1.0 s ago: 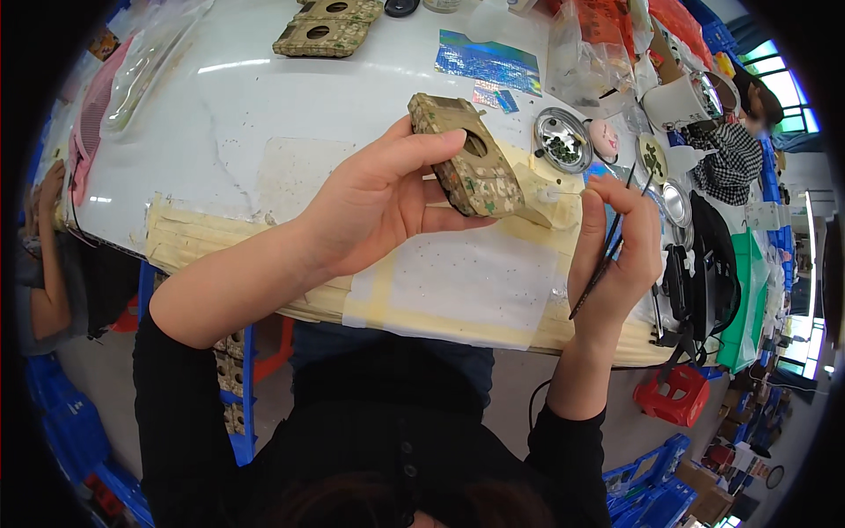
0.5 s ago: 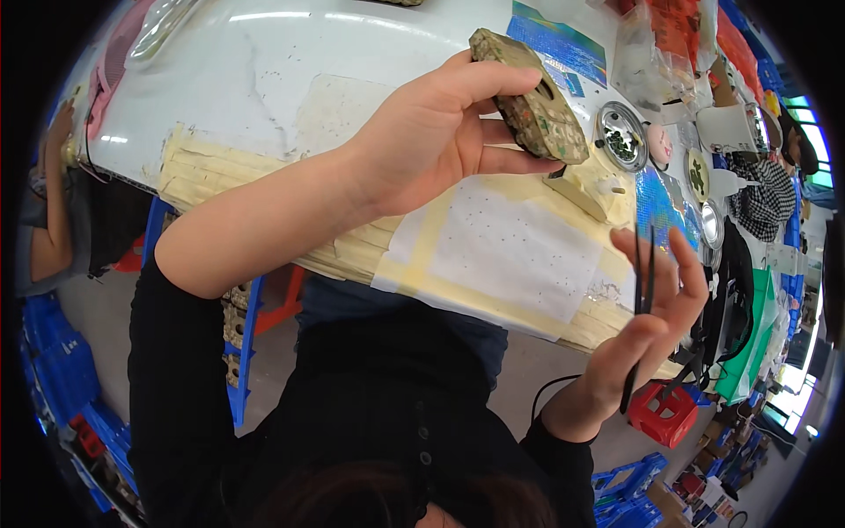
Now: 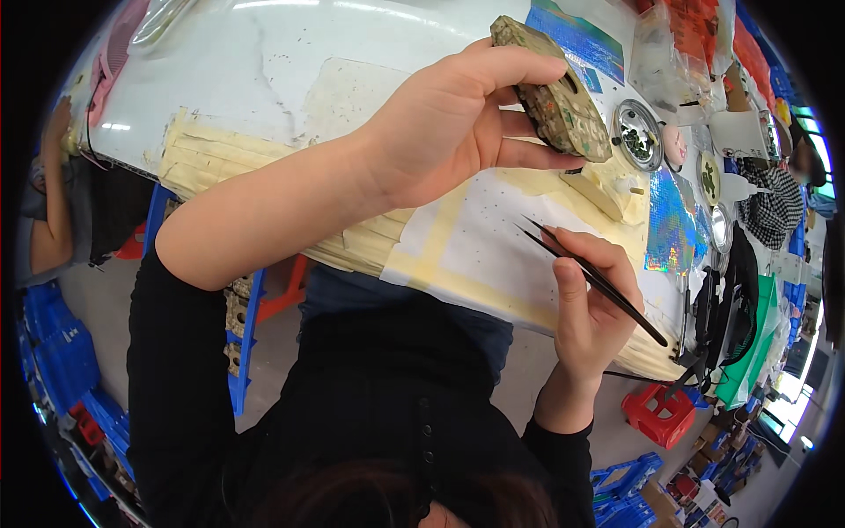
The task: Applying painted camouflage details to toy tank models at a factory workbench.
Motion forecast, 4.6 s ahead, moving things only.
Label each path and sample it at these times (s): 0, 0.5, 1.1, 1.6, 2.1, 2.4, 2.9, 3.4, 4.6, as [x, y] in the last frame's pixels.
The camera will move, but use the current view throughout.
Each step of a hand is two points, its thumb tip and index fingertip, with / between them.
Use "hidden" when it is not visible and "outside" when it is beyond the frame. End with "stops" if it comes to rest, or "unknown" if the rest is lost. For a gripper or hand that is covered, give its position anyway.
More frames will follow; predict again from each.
camouflage toy tank hull: [554, 92] [556, 90] [537, 67] [524, 57] [527, 58] [528, 58] [530, 59] [533, 64] [574, 162]
black tweezers: [593, 279] [575, 267] [586, 224] [578, 201] [578, 199] [579, 200] [590, 204] [663, 246] [694, 204]
left hand: [547, 55]/[581, 78] [549, 53]/[583, 76] [540, 33]/[559, 54] [543, 8]/[566, 40] unknown
right hand: [547, 261]/[565, 243] [528, 242]/[541, 240] [524, 200]/[540, 202] [525, 182]/[532, 189] [523, 179]/[531, 189] [524, 182]/[531, 189] [537, 182]/[544, 192] [645, 219]/[636, 222] [698, 179]/[672, 179]

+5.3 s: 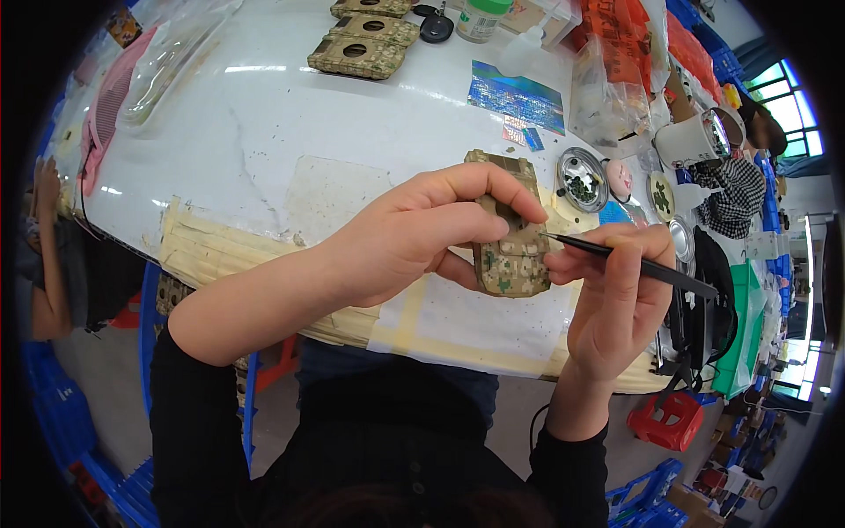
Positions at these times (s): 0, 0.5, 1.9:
black tweezers: [634, 264] [608, 281] [605, 279]
left hand: [501, 221]/[533, 214] [496, 220]/[535, 189] [499, 221]/[534, 188]
right hand: [626, 246]/[610, 245] [578, 266]/[582, 259] [574, 264]/[577, 258]

